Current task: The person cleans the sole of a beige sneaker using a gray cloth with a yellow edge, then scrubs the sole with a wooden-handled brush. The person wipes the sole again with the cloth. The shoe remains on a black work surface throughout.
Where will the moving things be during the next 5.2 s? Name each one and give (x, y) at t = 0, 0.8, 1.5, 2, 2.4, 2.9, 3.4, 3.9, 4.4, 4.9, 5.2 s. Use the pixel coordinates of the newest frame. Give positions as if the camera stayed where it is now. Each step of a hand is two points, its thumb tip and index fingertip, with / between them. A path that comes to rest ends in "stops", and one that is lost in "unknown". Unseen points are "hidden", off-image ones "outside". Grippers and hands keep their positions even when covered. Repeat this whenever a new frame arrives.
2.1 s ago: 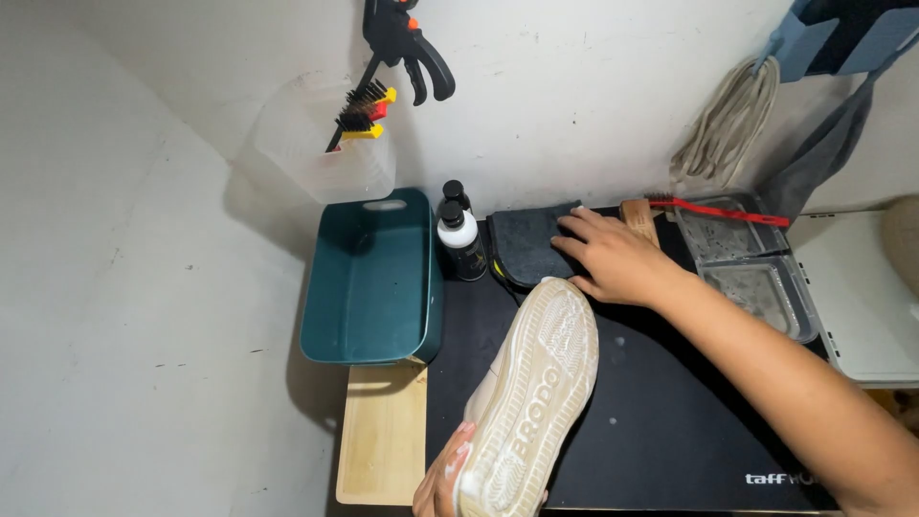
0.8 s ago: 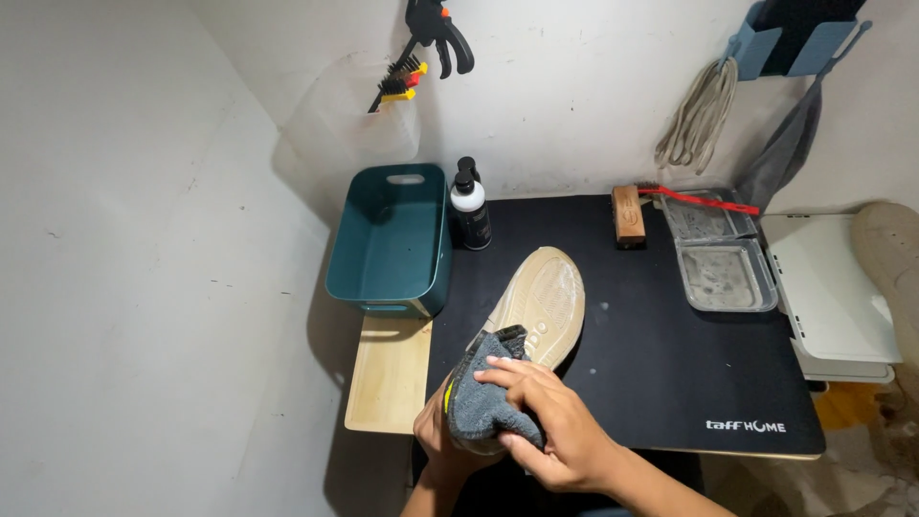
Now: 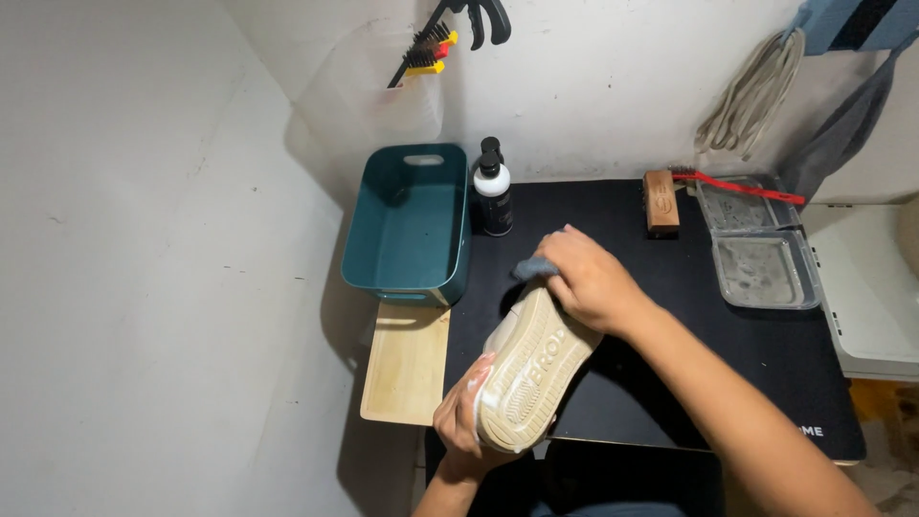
beige sneaker: (540, 353) (547, 340) (552, 327) (549, 334) (549, 330) (548, 337) stops
gray and yellow cloth: (540, 266) (501, 507) (543, 396) (568, 367) (547, 388) (556, 334) (545, 438) (564, 344) (573, 326) (566, 392) (557, 366)
left hand: (544, 423)/(483, 372) (514, 397)/(481, 374) (538, 417)/(486, 369) (544, 413)/(488, 366) (544, 410)/(487, 363) (540, 397)/(486, 368) (509, 395)/(488, 377) (563, 425)/(492, 373) (562, 421)/(490, 368) (539, 404)/(489, 374) (560, 413)/(485, 375)
right hand: (552, 274)/(537, 270) (507, 511)/(483, 509) (531, 448)/(510, 401) (575, 370)/(567, 343) (544, 402)/(544, 362) (558, 362)/(564, 316) (564, 435)/(542, 416) (577, 382)/(574, 331) (600, 355)/(588, 306) (590, 426)/(568, 380) (586, 400)/(562, 341)

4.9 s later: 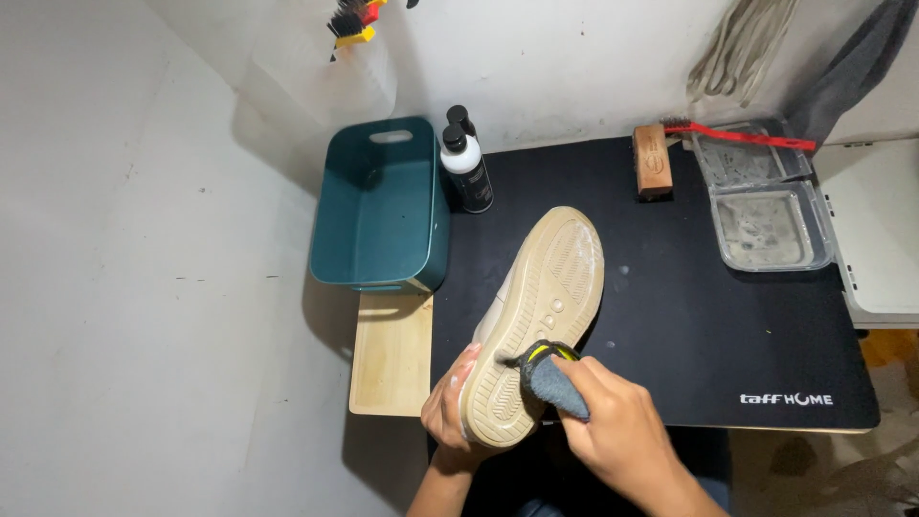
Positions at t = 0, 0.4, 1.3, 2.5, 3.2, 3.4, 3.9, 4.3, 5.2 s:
gray and yellow cloth: (551, 376) (540, 350) (539, 362) (537, 460) (523, 485) (502, 489) (572, 487) (573, 460) (604, 369)
left hand: (517, 395)/(464, 367) (541, 403)/(458, 369) (534, 411)/(470, 368) (511, 407)/(470, 359) (486, 416)/(470, 352) (479, 436)/(500, 359) (559, 514)/(512, 400) outside/(545, 487) (490, 453)/(423, 406)
right hand: (578, 410)/(552, 364) (573, 383)/(543, 325) (559, 391)/(541, 338) (555, 461)/(519, 436) outside/(492, 505) outside (618, 497)/(559, 456) (560, 433)/(562, 429) (592, 388)/(602, 352)

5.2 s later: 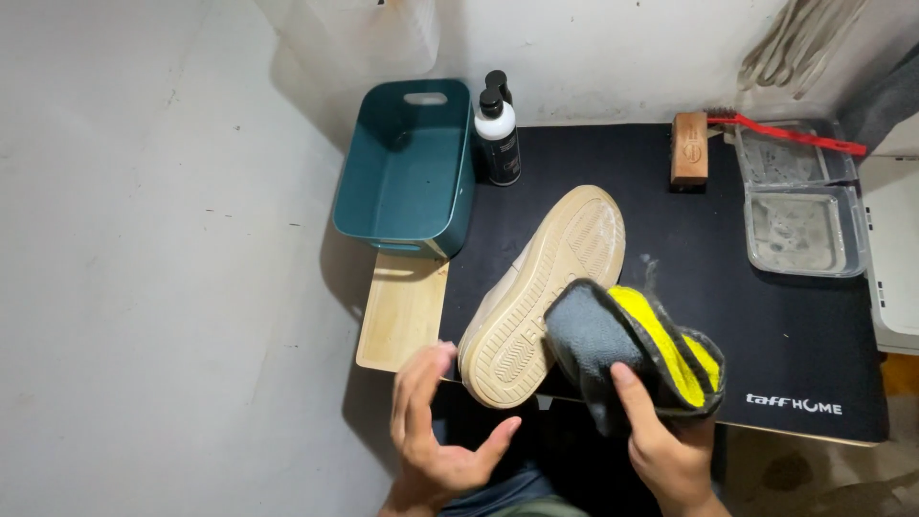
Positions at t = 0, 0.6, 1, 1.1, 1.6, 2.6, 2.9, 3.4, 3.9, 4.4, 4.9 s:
beige sneaker: (543, 297) (545, 294) (550, 297) (551, 298) (549, 301) (543, 304) (543, 306) (549, 308) (546, 315) (547, 325) (550, 331)
gray and yellow cloth: (632, 353) (481, 379) (504, 413) (515, 421) (542, 422) (570, 321) (556, 346) (523, 372) (666, 350) (630, 233) (583, 347)
left hand: (514, 417)/(452, 363) (486, 376)/(475, 333) (474, 365)/(482, 334) (479, 366)/(482, 331) (495, 377)/(480, 329) (522, 396)/(472, 320) (512, 395)/(483, 328) (502, 374)/(485, 333) (525, 406)/(484, 333) (532, 413)/(487, 343) (521, 410)/(488, 353)
right hand: (617, 370)/(632, 336) (488, 421)/(454, 394) (525, 447)/(484, 430) (536, 448)/(497, 435) (570, 445)/(532, 429) (570, 369)/(560, 330) (539, 398)/(538, 364) (525, 424)/(505, 389) (694, 345)/(697, 317) (611, 263)/(616, 223) (569, 400)/(555, 355)

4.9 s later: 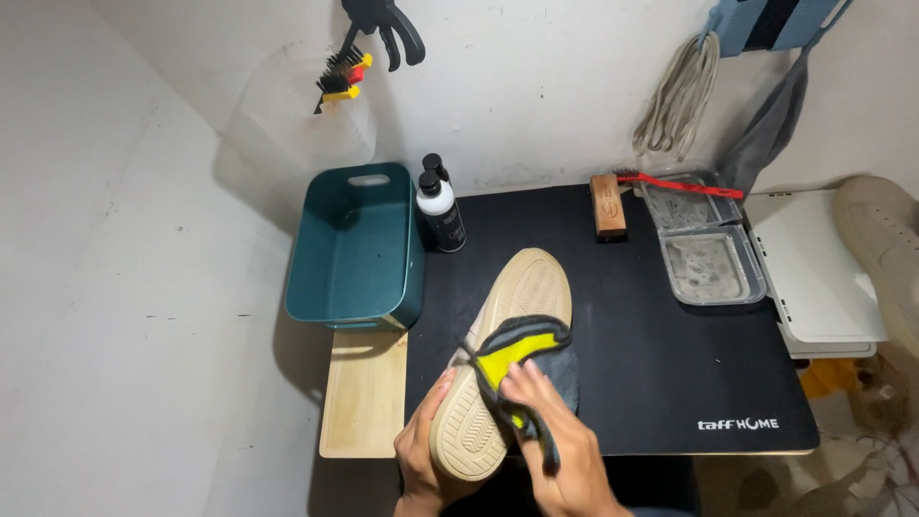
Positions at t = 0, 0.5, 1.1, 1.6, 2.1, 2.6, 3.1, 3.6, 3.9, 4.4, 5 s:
beige sneaker: (501, 363) (505, 367) (510, 363) (517, 350) (518, 320) (522, 307) (524, 310) (527, 307) (533, 295) (531, 311) (531, 324)
gray and yellow cloth: (527, 371) (580, 258) (508, 333) (535, 413) (626, 334) (645, 302) (541, 282) (536, 306) (535, 298) (593, 241) (604, 252)
left hand: (482, 440)/(445, 391) (503, 450)/(449, 390) (496, 441)/(451, 387) (515, 412)/(464, 380) (495, 371)/(462, 347) (489, 349)/(468, 332) (485, 353)/(470, 337) (484, 359)/(474, 340) (501, 337)/(482, 327) (507, 353)/(482, 336) (510, 364)/(477, 346)
right hand: (522, 421)/(505, 381) (569, 272)/(566, 225) (500, 377)/(476, 350) (563, 392)/(540, 383) (661, 329)/(638, 307) (619, 299)/(643, 275) (551, 286)/(534, 270) (530, 320)/(517, 289) (560, 299)/(530, 276) (618, 270)/(588, 217) (631, 281)/(588, 238)

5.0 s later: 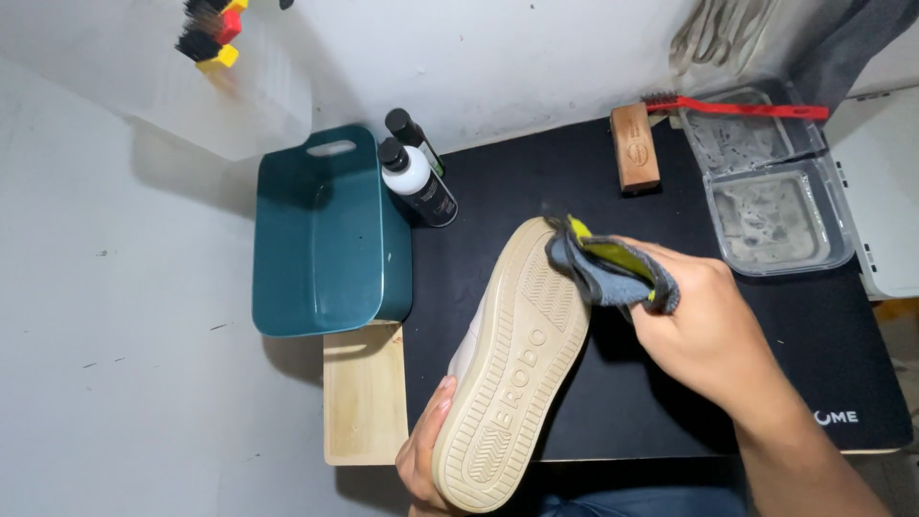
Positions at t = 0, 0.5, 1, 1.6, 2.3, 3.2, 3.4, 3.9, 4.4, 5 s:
beige sneaker: (513, 368) (514, 385) (523, 400) (561, 413) (525, 437) (512, 400) (506, 393) (508, 387) (502, 398) (506, 420)
gray and yellow cloth: (606, 269) (538, 247) (546, 342) (743, 419) (748, 425) (691, 361) (596, 311) (525, 440) (569, 332) (493, 492)
left hand: (486, 427)/(446, 402) (482, 437)/(448, 415) (495, 466)/(456, 435) (570, 509)/(497, 477) outside/(448, 506) (505, 476)/(434, 471) (482, 463)/(431, 460) (462, 461)/(431, 452) (474, 471)/(433, 462) (461, 507)/(433, 489)
right hand: (644, 309)/(584, 250) (577, 248)/(542, 208) (588, 368)/(544, 314) (731, 415)/(747, 386) (739, 423)/(742, 389) (654, 362)/(693, 326) (587, 337)/(589, 303) (527, 485)/(513, 424) (576, 348)/(569, 305) (508, 482)/(487, 458)

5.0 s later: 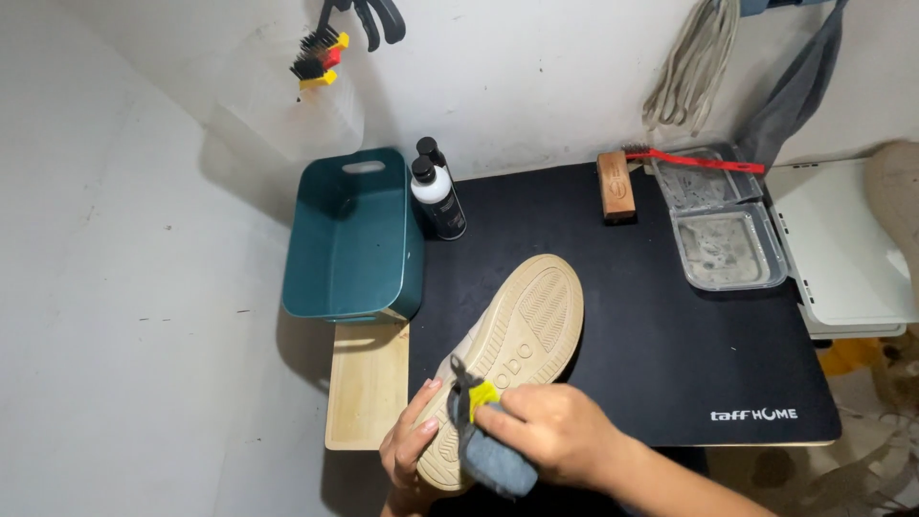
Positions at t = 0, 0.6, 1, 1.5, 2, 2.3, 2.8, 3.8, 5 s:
beige sneaker: (501, 371) (499, 378) (500, 377) (501, 380) (498, 376) (492, 372) (483, 360) (439, 334) (441, 346)
gray and yellow cloth: (487, 435) (552, 242) (466, 355) (548, 246) (474, 372) (484, 364) (573, 253) (630, 385) (628, 378)
left hand: (458, 444)/(434, 426) (477, 436)/(428, 426) (454, 448)/(430, 427) (480, 435)/(431, 425) (458, 442)/(433, 425) (447, 447)/(430, 430) (460, 441)/(459, 445) (396, 398)/(355, 362) (442, 454)/(382, 371)
right hand: (500, 426)/(482, 407) (570, 265)/(559, 221) (494, 370)/(462, 345) (569, 257)/(563, 239) (480, 383)/(465, 361) (494, 360)/(476, 342) (568, 262)/(583, 284) (631, 396)/(622, 378) (639, 395)/(625, 378)

